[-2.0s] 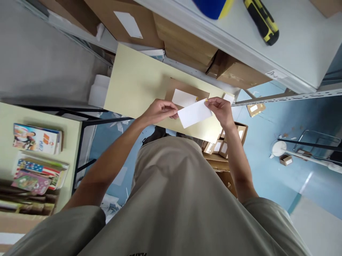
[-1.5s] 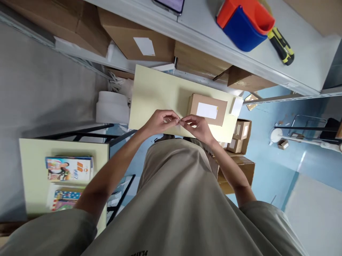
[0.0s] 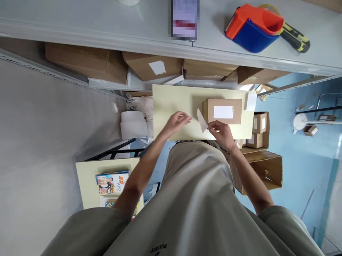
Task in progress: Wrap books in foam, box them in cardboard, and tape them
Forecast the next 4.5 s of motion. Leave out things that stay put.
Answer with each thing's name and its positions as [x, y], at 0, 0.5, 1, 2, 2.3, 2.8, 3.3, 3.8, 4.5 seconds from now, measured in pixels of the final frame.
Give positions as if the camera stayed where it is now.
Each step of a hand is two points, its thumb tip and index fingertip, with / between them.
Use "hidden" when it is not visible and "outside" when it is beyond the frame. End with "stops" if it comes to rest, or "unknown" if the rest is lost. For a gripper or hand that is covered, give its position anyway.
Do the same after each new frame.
white adhesive label: [202, 121] [245, 112] [271, 107] [272, 116] [266, 120] [261, 124] [263, 124] [255, 117] [238, 111]
left hand: [189, 115]/[185, 116] [214, 113]/[209, 116] [230, 114]/[221, 116] [231, 121]/[223, 119] [228, 124]/[223, 122] [227, 126]/[222, 124] [220, 122]/[213, 114] [218, 116]/[209, 108] [215, 108]/[208, 101]
right hand: [207, 127]/[207, 128] [226, 121]/[223, 124] [240, 114]/[235, 120] [246, 112]/[240, 112] [239, 115]/[236, 117] [237, 120]/[235, 121] [243, 128]/[243, 129] [241, 114]/[239, 119] [228, 108]/[229, 112]

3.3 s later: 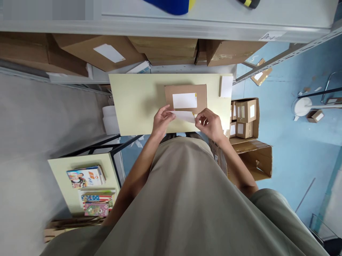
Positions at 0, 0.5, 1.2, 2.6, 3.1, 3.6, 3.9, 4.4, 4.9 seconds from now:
white adhesive label: [183, 117] [186, 107] [185, 100] [184, 100] [184, 100] [182, 100] [182, 101] stops
left hand: [175, 114]/[171, 105] [176, 107]/[168, 98] [177, 98]/[169, 90] [171, 102]/[169, 93] [172, 102]/[169, 93] [171, 102]/[168, 94] [173, 102]/[169, 94] [170, 104]/[162, 95] [171, 108]/[173, 103]
right hand: [197, 120]/[196, 122] [197, 103]/[200, 109] [194, 97]/[196, 101] [192, 105]/[190, 99] [186, 106]/[184, 99] [180, 109]/[175, 103] [178, 106]/[175, 99] [174, 106]/[170, 97] [183, 108]/[180, 107]

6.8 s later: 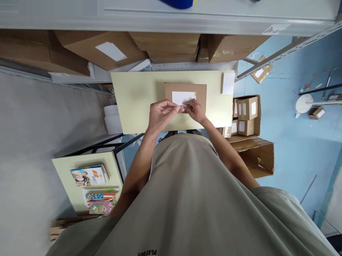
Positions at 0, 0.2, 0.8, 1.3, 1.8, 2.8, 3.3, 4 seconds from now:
small taped cardboard box: [185, 98] [185, 98] [185, 98] [185, 98] [185, 98] [185, 98] [185, 98] [194, 115]
left hand: [184, 106]/[179, 109] [185, 107]/[180, 110] [183, 107]/[181, 110] [183, 105]/[179, 109] [181, 101]/[177, 105] [176, 101]/[175, 104] [163, 102]/[159, 102] [178, 116]/[176, 107]
right hand: [184, 106]/[182, 105] [184, 107]/[182, 105] [184, 107]/[182, 105] [183, 106]/[182, 105] [184, 106]/[183, 105] [184, 105]/[182, 105] [199, 104]/[198, 101] [215, 118]/[215, 113]

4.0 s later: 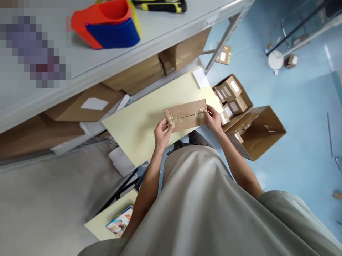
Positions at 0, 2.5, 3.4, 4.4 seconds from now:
small taped cardboard box: [185, 116] hidden [234, 104] [242, 105]
left hand: [173, 125]/[168, 119] [212, 128]/[209, 122] [233, 108]/[232, 104] [222, 117]/[222, 105]

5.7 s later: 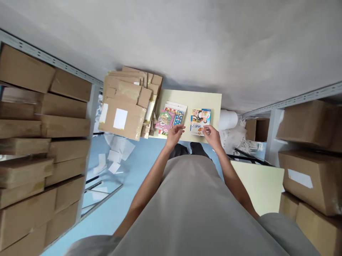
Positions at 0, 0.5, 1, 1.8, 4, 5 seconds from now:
flattened cardboard box with white labels: [122, 116] [122, 116] [118, 114] [67, 94] outside [124, 96]
left hand: [182, 131]/[184, 126] [173, 120]/[174, 116] [145, 119]/[137, 112] [58, 99]/[72, 110] outside [209, 210]/[213, 203]
right hand: [202, 129]/[202, 128] [188, 121]/[189, 122] [166, 121]/[166, 121] [129, 111]/[139, 106] outside [222, 231]/[218, 217]

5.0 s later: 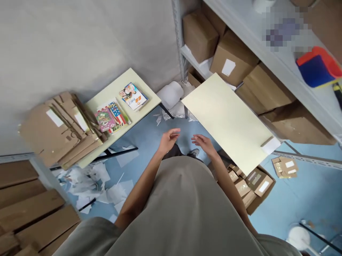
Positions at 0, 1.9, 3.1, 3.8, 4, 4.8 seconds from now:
small pink book: [105, 119] [108, 120] [91, 98] [202, 92] [218, 92] [236, 84]
left hand: [179, 136]/[179, 131] [107, 123]/[106, 124] [85, 102]/[97, 104] [192, 109]/[191, 106] [204, 99]/[205, 96] [226, 82]/[222, 89]
right hand: [193, 136]/[192, 136] [111, 120]/[115, 119] [96, 93]/[103, 87] [192, 96]/[198, 97] [222, 93]/[218, 98] [243, 84]/[238, 87]

